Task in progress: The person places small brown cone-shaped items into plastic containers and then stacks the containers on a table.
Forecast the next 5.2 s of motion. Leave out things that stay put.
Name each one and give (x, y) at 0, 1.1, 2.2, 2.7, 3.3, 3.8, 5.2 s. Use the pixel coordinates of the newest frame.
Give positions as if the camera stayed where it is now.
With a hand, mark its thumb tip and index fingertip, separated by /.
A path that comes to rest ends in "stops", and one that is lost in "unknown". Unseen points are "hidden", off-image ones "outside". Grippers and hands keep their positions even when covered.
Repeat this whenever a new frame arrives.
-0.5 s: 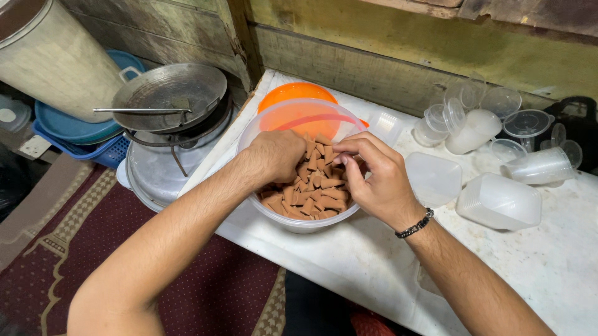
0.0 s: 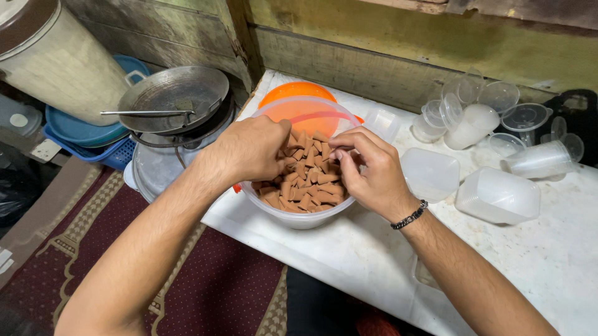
first handful of brown cones: hidden (495, 283) (448, 260) (441, 258) (444, 258) (449, 260) hidden
left hand: (287, 163)/(278, 145) (473, 286)/(473, 266) (429, 291)/(450, 237) (429, 290)/(450, 236) (431, 292)/(452, 236) (429, 291)/(450, 236) (283, 187)/(288, 171)
right hand: (340, 150)/(330, 145) (498, 293)/(496, 286) (469, 271)/(472, 268) (463, 271)/(462, 268) (463, 270)/(464, 267) (468, 274)/(477, 270) (334, 151)/(307, 147)

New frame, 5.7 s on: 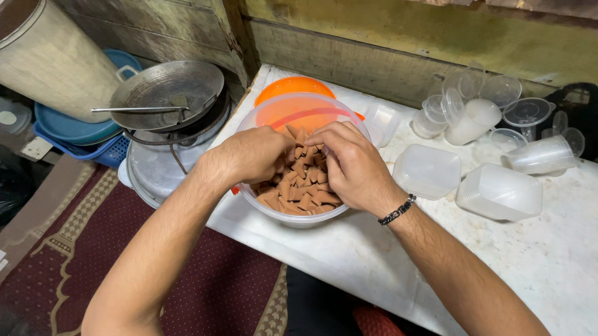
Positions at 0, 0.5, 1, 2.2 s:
left hand: (279, 172)/(285, 164) (286, 138)/(290, 135) (268, 132)/(276, 130) (368, 198)/(373, 192)
right hand: (333, 149)/(306, 145) (340, 140)/(323, 109) (339, 140)/(322, 108) (440, 192)/(441, 169)

